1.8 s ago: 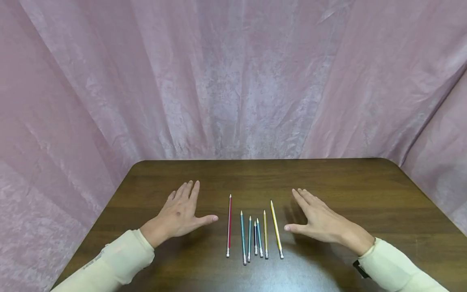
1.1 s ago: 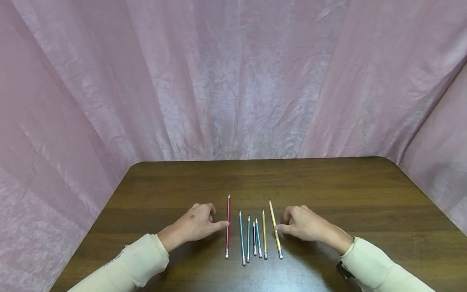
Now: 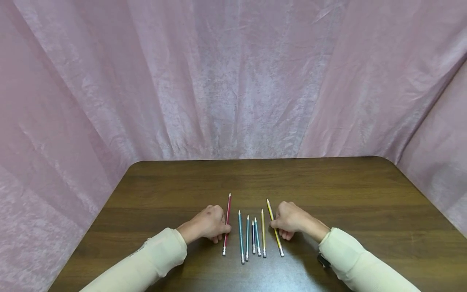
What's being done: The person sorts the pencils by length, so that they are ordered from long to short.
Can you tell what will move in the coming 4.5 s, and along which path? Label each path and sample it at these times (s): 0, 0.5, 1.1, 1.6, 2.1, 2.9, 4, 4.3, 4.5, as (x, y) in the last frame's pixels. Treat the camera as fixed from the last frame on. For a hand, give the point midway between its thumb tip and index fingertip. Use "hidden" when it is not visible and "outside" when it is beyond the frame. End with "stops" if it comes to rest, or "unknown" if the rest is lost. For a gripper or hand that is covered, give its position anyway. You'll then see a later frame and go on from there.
red pencil: (227, 224) (226, 218) (222, 199) (220, 188) (218, 183) (212, 180) (214, 183) stops
bright yellow pencil: (275, 227) (274, 222) (266, 202) (257, 193) (248, 187) (240, 185) (232, 183) (229, 183) (228, 184)
left hand: (223, 231) (222, 225) (220, 207) (218, 194) (216, 187) (211, 183) (213, 187) stops
right hand: (273, 228) (272, 221) (265, 205) (254, 194) (245, 189) (237, 186) (229, 185) (227, 184) (226, 184)

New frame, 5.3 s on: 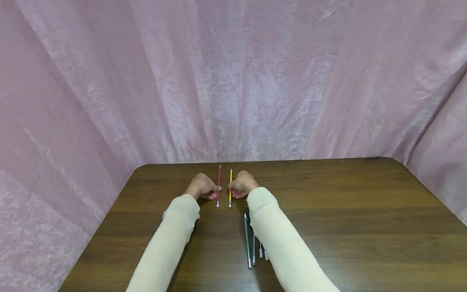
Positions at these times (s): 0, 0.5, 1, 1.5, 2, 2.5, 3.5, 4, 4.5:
left hand: (218, 189) (217, 190) (218, 189) (218, 189) (217, 187) (223, 189) (242, 233) (245, 238) (241, 236)
right hand: (228, 189) (227, 189) (227, 188) (226, 188) (235, 182) (247, 184) (267, 215) (270, 231) (267, 230)

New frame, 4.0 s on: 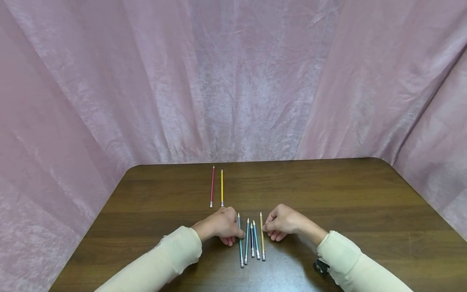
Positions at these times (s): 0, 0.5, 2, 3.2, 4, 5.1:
long teal pencil: (240, 240) (236, 237) (232, 190) stops
mustard yellow pencil: (262, 236) (264, 234) (254, 197) (250, 191) (247, 191) (244, 190)
left hand: (238, 237) (233, 235) (230, 188) stops
right hand: (262, 230) (259, 229) (251, 194) (248, 188) (245, 188) (241, 187)

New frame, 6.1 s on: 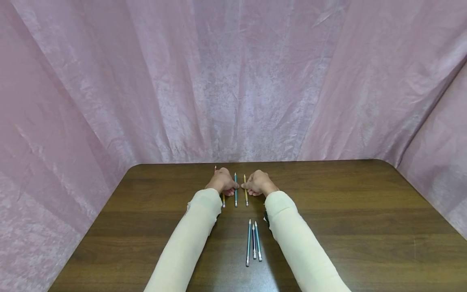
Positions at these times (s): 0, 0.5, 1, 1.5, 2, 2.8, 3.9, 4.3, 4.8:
medium teal pencil: (249, 243) (249, 243) (249, 243) (249, 243) (249, 243) (248, 242) (226, 246) (232, 234) (238, 221)
short teal pencil: (258, 241) (258, 241) (258, 241) (258, 241) (258, 241) (258, 241) (263, 239) (267, 231) (273, 221)
left hand: (234, 187) (235, 187) (235, 187) (231, 184) (238, 203) (245, 239) (225, 247) (230, 235) (236, 221)
right hand: (242, 187) (242, 187) (242, 187) (244, 184) (253, 193) (259, 230) (261, 239) (265, 231) (271, 221)

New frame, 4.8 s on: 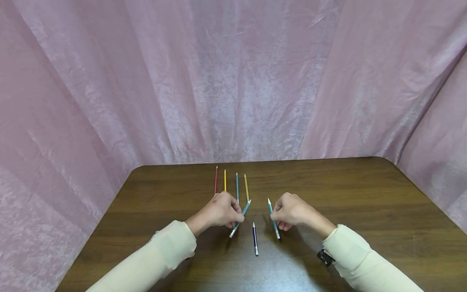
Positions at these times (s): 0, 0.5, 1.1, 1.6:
medium teal pencil: (240, 219) (248, 205) (255, 192) (257, 186)
short teal pencil: (274, 218) (279, 211) (281, 203) (281, 201)
left hand: (238, 218) (246, 206) (253, 192) (255, 186)
right hand: (272, 218) (277, 211) (278, 203) (278, 202)

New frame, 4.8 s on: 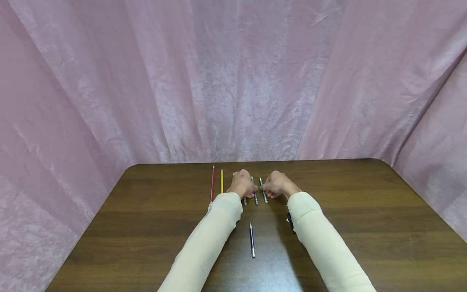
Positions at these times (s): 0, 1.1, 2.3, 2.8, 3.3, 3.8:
left hand: (251, 188) (252, 185) (205, 181) (194, 195) (192, 201) (203, 199)
right hand: (261, 189) (260, 190) (262, 188) (255, 221) (251, 240) (254, 240)

